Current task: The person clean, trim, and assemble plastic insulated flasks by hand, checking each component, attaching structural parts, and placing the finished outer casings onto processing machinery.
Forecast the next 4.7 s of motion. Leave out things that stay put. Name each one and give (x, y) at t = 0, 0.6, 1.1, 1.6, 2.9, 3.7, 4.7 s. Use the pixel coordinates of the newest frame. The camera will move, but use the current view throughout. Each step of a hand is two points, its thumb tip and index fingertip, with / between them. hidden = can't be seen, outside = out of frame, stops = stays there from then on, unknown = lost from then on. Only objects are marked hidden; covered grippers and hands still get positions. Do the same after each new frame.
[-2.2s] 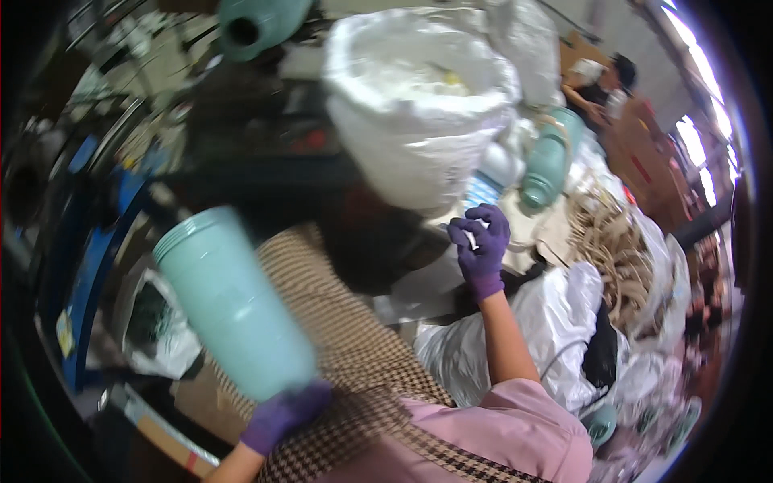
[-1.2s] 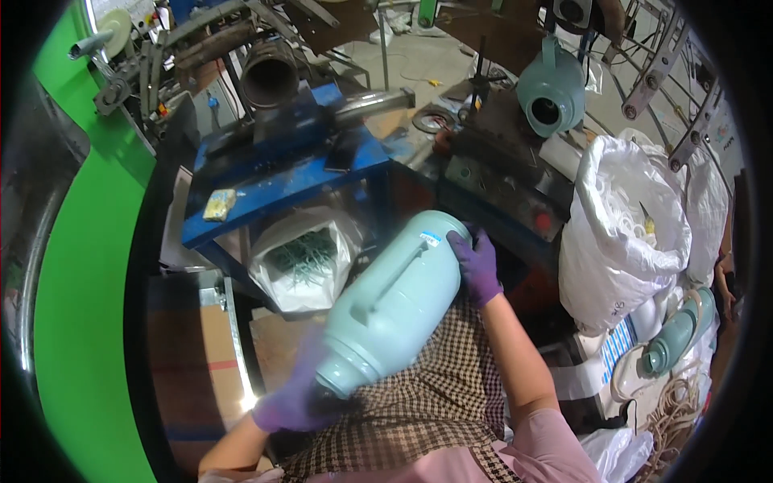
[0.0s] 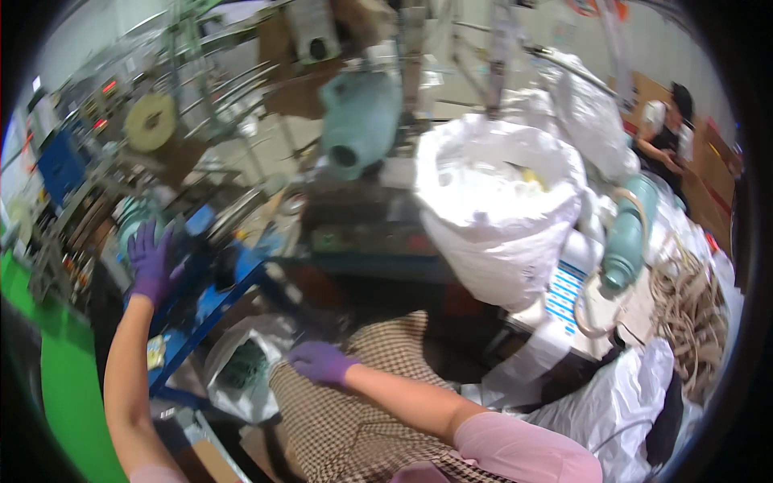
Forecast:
teal plastic flask casing: (137, 222) (122, 285) (122, 285) (122, 285) (122, 285) (122, 285) (155, 306)
teal plastic flask casing: (361, 121) (344, 125) (263, 357) (337, 400) (288, 394) (291, 394) (698, 225)
beige curved plastic handle: (588, 321) (588, 321) (588, 321) (591, 322) (241, 295) (316, 455) (688, 199)
left hand: (177, 270)/(170, 230) (338, 194)/(317, 171) (209, 325)/(193, 300) (307, 310)/(305, 316) (275, 348)/(292, 315) (282, 396)/(289, 387) (152, 388)/(126, 371)
right hand: (295, 366)/(293, 361) (284, 368)/(285, 366) (438, 331)/(433, 320) (592, 288)/(585, 278) (336, 315)/(328, 303) (319, 310)/(312, 308) (632, 252)/(650, 245)

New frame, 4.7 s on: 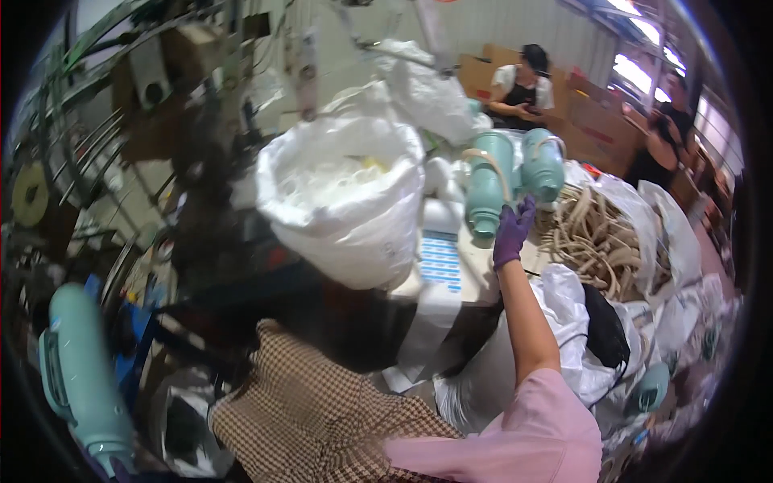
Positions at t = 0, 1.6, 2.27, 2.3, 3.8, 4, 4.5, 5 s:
teal plastic flask casing: (85, 372) (215, 159) stops
left hand: (114, 457)/(88, 449) (291, 347)/(286, 339) (307, 339)/(299, 333) (307, 338)/(299, 332) outside outside outside outside
right hand: (507, 207)/(526, 197) (318, 322)/(332, 289) (295, 398)/(282, 382) (296, 397)/(283, 383) (295, 394)/(280, 390) (286, 406)/(270, 404) (294, 413)/(273, 417) (298, 417)/(280, 413)

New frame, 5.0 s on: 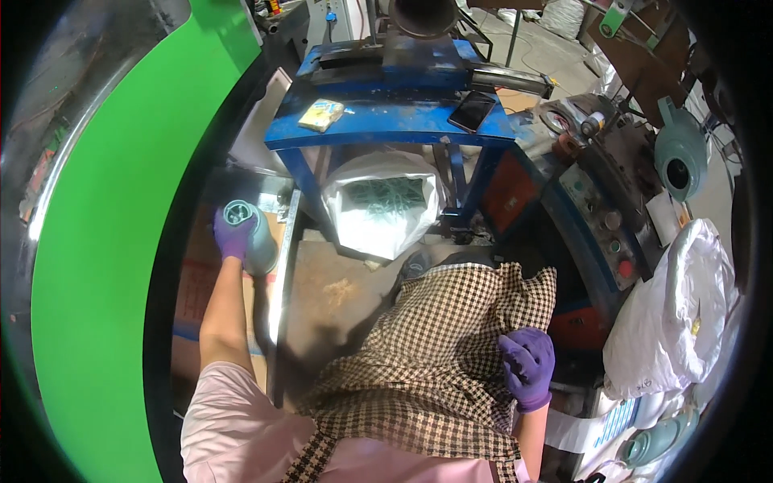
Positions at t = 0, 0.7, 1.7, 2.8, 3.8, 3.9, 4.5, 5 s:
teal plastic flask casing: (250, 235) (415, 280) (454, 250) (440, 251) (427, 229) (434, 242) (437, 265) (438, 261)
yellow trimming knife: (696, 326) (696, 326) (686, 325) (469, 362) (681, 305) (684, 304) (686, 328) (686, 328)
white plastic ring: hidden hidden hidden hidden hidden hidden (511, 353) (456, 299)
left hand: (254, 218)/(231, 204) (445, 334)/(449, 306) (445, 292)/(458, 252) (475, 338)/(466, 288) (413, 229)/(395, 186) (415, 247)/(396, 205) (425, 269)/(421, 225) (427, 280)/(430, 234)
right hand: (504, 358)/(505, 339) (421, 350)/(416, 329) (684, 335)/(690, 332) (482, 357)/(459, 356) (677, 318)/(679, 316) (675, 320)/(679, 316) (510, 371)/(511, 355) (477, 339)/(480, 323)

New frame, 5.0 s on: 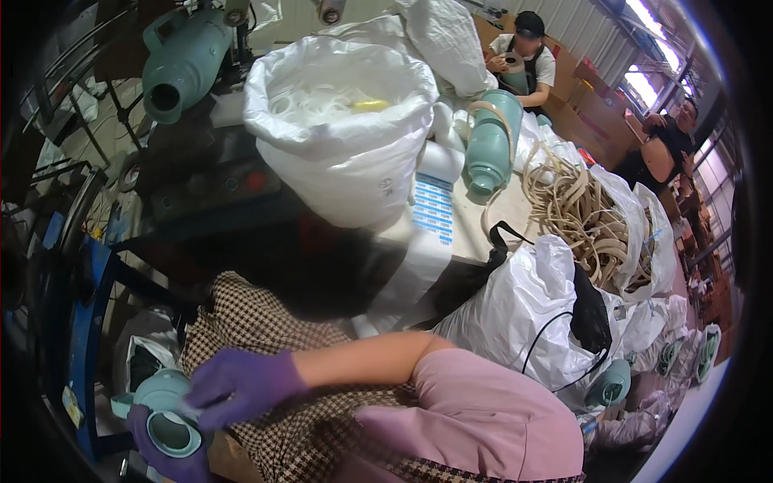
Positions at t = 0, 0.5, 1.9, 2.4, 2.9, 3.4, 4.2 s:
teal plastic flask casing: (167, 407) (160, 387) (211, 350) (226, 342) (186, 366) hidden hidden
white plastic ring: (173, 433) (180, 412) hidden hidden hidden hidden hidden
small blue and white sticker: hidden hidden (374, 233) (192, 312) (169, 299) hidden hidden
left hand: (183, 422)/(142, 408) (204, 412)/(165, 391) (264, 424)/(298, 406) (279, 412)/(309, 395) (280, 454)/(197, 428) unknown
right hand: (217, 422)/(207, 411) (205, 428)/(190, 419) (382, 235)/(382, 230) (197, 302)/(191, 298) (180, 275)/(186, 255) (170, 322)/(162, 318) (174, 356)/(164, 344)

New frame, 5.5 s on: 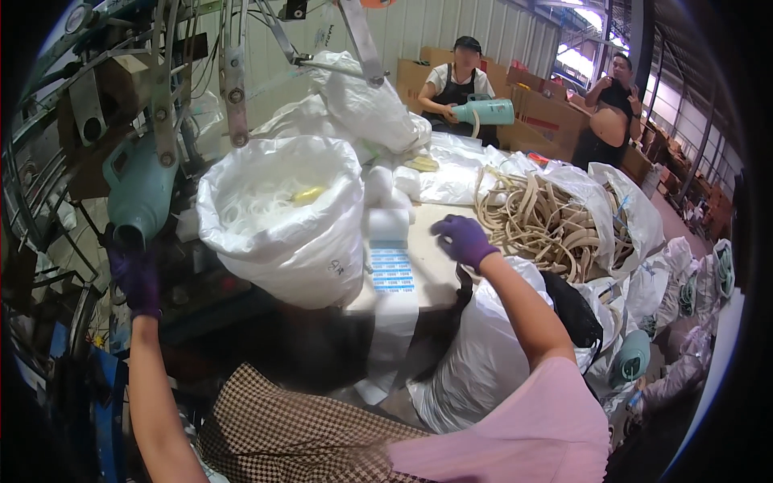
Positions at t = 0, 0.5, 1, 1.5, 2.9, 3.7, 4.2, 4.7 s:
teal plastic flask casing: (143, 187) (138, 406) (246, 448) (239, 449) (239, 442) (479, 177) (419, 208) (419, 208)
beige curved plastic handle: hidden (478, 192) (258, 196) (139, 356) (125, 361) (496, 178) (487, 186) (473, 199)
right hand: (441, 242)/(434, 236) (473, 228)/(476, 226) (391, 232)/(382, 234) (188, 350)/(176, 355) (175, 369)/(164, 379) (491, 247)/(482, 234) unknown

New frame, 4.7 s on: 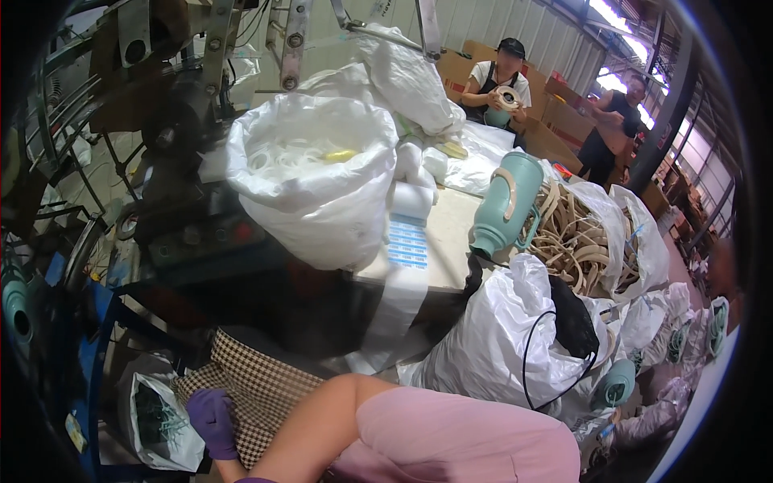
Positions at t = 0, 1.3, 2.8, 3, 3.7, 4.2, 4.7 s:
teal plastic flask casing: hidden hidden (173, 108) (165, 139) stops
left hand: (220, 398)/(226, 402) (207, 388)/(196, 372) (176, 147)/(149, 138) (162, 222)/(138, 202) outside unknown

